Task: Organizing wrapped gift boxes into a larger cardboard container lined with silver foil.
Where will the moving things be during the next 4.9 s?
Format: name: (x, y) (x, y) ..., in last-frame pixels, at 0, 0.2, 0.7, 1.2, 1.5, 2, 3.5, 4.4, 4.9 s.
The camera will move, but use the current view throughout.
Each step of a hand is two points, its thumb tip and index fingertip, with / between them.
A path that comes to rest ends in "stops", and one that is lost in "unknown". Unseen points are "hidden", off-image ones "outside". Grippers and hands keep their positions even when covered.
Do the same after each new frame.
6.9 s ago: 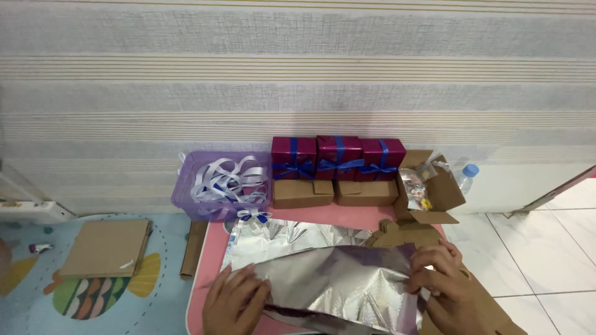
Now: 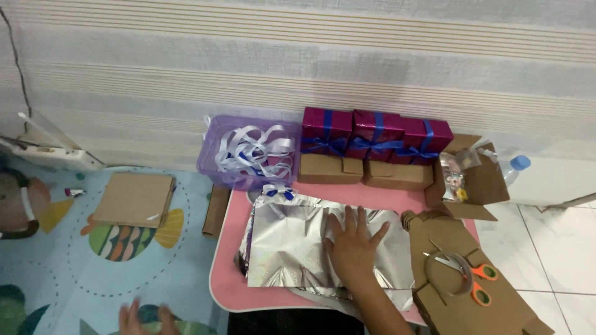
blue and white ribbon bow: (279, 194) (279, 194) (276, 184) (277, 173) stops
left hand: (169, 292)/(151, 282) (234, 229)/(227, 211) (275, 188)/(272, 178) (277, 181)/(271, 171) (280, 174)/(272, 169) (276, 173)/(268, 173) (261, 250)/(247, 229) (271, 241)/(260, 218) (298, 266)/(284, 226)
right hand: (326, 241)/(334, 214) (329, 237)/(334, 214) (327, 234)/(334, 213) (327, 235)/(334, 214) (327, 235)/(333, 214) (327, 235)/(333, 214) (348, 280)/(350, 251) (390, 279)/(407, 255) (392, 274)/(406, 243)

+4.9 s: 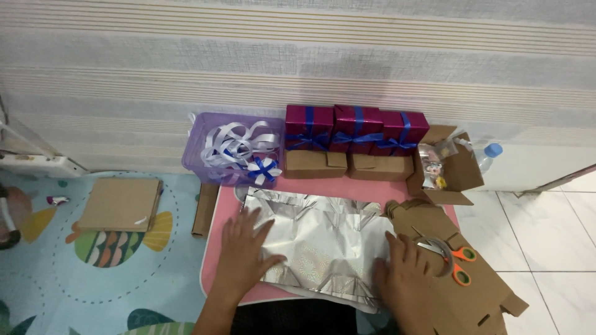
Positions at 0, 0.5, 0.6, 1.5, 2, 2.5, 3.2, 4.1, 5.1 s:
top silver foil sheet: (319, 247) (311, 249) (311, 251) (303, 253) (309, 250) (318, 241) stops
stack of silver foil sheets: (313, 238) (308, 240) (306, 247) (301, 248) (305, 247) (305, 238) stops
orange-handled scissors: (449, 256) (449, 256) (449, 256) (449, 256) (449, 256) (449, 256) (449, 256) (449, 256) (437, 268)
clear tape roll: (432, 258) (432, 258) (432, 258) (432, 258) (432, 258) (432, 258) (432, 258) (432, 258) (416, 248)
left hand: (286, 260)/(272, 222) (317, 305)/(312, 251) (318, 302)/(306, 251) (279, 267)/(252, 236) (307, 305)/(298, 255) (324, 305)/(319, 246) (335, 296)/(322, 243) stops
right hand: (377, 264)/(389, 233) (313, 213)/(322, 194) (309, 217)/(313, 200) (366, 271)/(364, 247) (344, 293)/(347, 255) (343, 293)/(337, 260) (374, 279)/(382, 242) (472, 271)/(490, 269) unknown

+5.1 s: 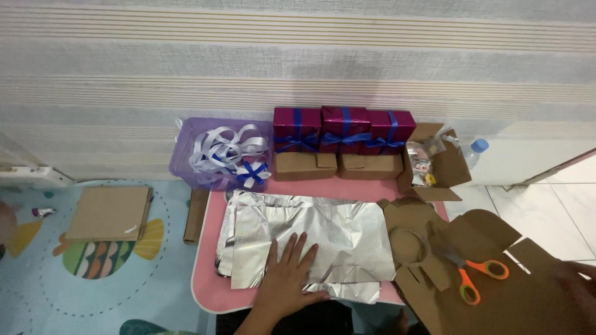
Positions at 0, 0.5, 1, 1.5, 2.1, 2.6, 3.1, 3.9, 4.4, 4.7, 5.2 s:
flat die-cut cardboard box blank: hidden hidden (440, 237) (330, 239) (331, 236) (323, 239) stops
left hand: (330, 296)/(313, 245) (330, 295)/(314, 246) (316, 287)/(312, 254) (293, 265)/(291, 231) (296, 261)/(291, 230) (289, 258)/(285, 228) (303, 247)/(300, 222) (321, 249)/(317, 230) stops

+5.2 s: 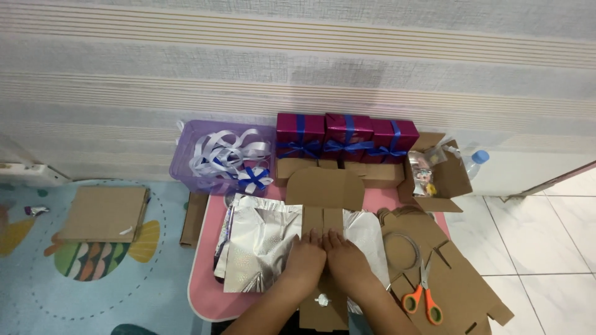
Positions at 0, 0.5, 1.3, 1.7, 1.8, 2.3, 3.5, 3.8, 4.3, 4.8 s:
left hand: (316, 256)/(317, 239) (316, 257)/(317, 240) (303, 260)/(290, 241) (293, 266)/(289, 246) (293, 266)/(293, 248) (288, 279)/(294, 248) (292, 253)/(290, 258) (294, 250)/(292, 250) (293, 272)/(289, 257) (292, 264)/(291, 257)
right hand: (327, 257)/(326, 235) (328, 259)/(325, 236) (342, 260)/(352, 235) (359, 262)/(364, 241) (359, 264)/(356, 247) (357, 281)/(351, 252) (354, 257)/(356, 263) (353, 255)/(355, 258) (351, 272)/(351, 258) (354, 275)/(351, 265)

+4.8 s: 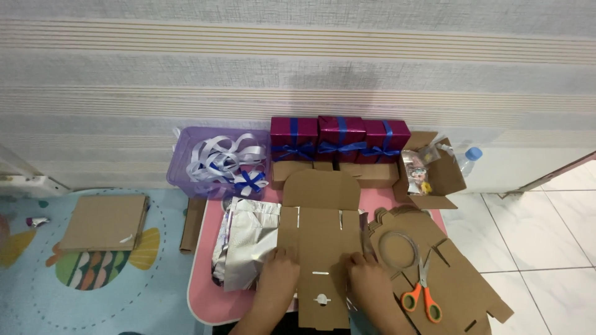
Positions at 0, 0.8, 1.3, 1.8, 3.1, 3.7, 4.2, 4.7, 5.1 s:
left hand: (292, 265)/(291, 258) (285, 250)/(304, 213) (284, 252)/(307, 210) (295, 236)/(294, 221) (290, 273)/(292, 242) (298, 271)/(296, 241) (307, 270)/(316, 247) (308, 266)/(311, 222) (307, 261)/(311, 225)
right hand: (353, 275)/(350, 265) (352, 258)/(335, 219) (355, 268)/(336, 214) (349, 240)/(349, 227) (353, 272)/(346, 242) (353, 272)/(348, 250) (343, 273)/(332, 249) (337, 270)/(328, 252) (338, 269)/(328, 252)

